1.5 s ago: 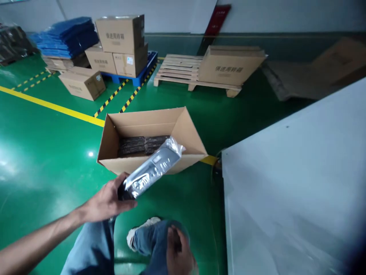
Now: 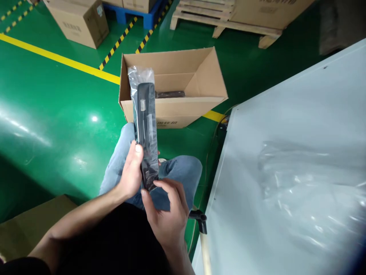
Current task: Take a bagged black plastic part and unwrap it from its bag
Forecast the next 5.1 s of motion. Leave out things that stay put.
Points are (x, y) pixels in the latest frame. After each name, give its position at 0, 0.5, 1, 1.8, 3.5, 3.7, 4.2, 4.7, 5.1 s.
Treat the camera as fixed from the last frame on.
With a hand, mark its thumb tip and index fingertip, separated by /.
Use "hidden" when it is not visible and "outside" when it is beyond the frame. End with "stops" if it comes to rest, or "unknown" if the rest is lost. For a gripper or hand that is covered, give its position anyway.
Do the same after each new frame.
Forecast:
long black plastic panel: (148, 136) (140, 132) (138, 133) (148, 135) (157, 151) (164, 158) (169, 168) (170, 174) (170, 178)
clear plastic bag: (146, 128) (138, 126) (136, 128) (147, 129) (157, 147) (165, 155) (173, 168) (179, 179) (178, 190)
left hand: (138, 141)/(152, 148) (137, 140)/(144, 143) (137, 141)/(142, 138) unknown
right hand: (148, 185)/(153, 181) (147, 183)/(150, 178) (156, 183)/(151, 181) (159, 170)/(161, 167) (167, 166)/(176, 156) (177, 160)/(175, 160) (188, 161)/(193, 154) (205, 159)/(202, 157) (217, 156)/(212, 163)

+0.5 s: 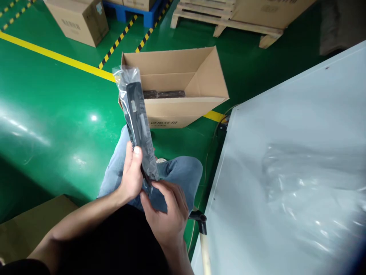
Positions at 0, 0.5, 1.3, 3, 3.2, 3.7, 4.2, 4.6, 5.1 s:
long black plastic panel: (141, 134) (139, 135) (149, 137) (157, 153) (165, 161) (170, 170) (170, 176) (171, 181) (173, 181)
clear plastic bag: (138, 128) (137, 130) (148, 131) (158, 149) (166, 158) (174, 171) (181, 183) (179, 193) (191, 183)
right hand: (147, 186)/(151, 182) (157, 187)/(151, 184) (161, 174)/(162, 171) (168, 169)/(177, 159) (178, 163)/(176, 162) (190, 164)/(194, 157) (207, 162)/(204, 160) (219, 160)/(214, 166) (233, 167)/(221, 172)

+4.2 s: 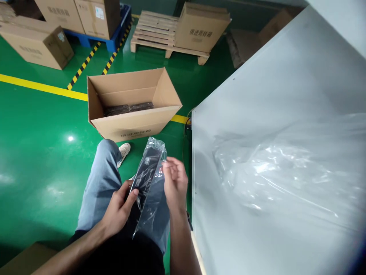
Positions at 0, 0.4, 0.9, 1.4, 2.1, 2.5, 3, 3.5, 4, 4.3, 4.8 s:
long black plastic panel: (142, 180) (143, 184) (144, 183) (131, 164) (112, 165) (116, 168) (127, 178) (127, 180) (131, 180) (130, 176) (124, 166)
clear plastic bag: (150, 183) (150, 193) (157, 182) (141, 163) (126, 162) (132, 162) (143, 178) (146, 179) (144, 184) (140, 176) (134, 165)
left hand: (138, 188)/(141, 186) (135, 187)/(140, 190) (147, 186)/(144, 178) (132, 169)/(128, 165) (112, 149)/(118, 159) (112, 150)/(126, 161) (136, 183)/(134, 174) (131, 180)/(130, 173) (136, 194)/(138, 175) (121, 186)/(127, 168) unknown
right hand: (165, 160)/(165, 158) (173, 156)/(173, 162) (179, 160)/(177, 166) (160, 165)/(165, 161) (147, 181)/(148, 184) (156, 192)/(151, 178) (164, 160)/(158, 166) (178, 163)/(167, 168) (162, 155)/(155, 153) (166, 158)/(157, 157) (198, 136)/(183, 129)

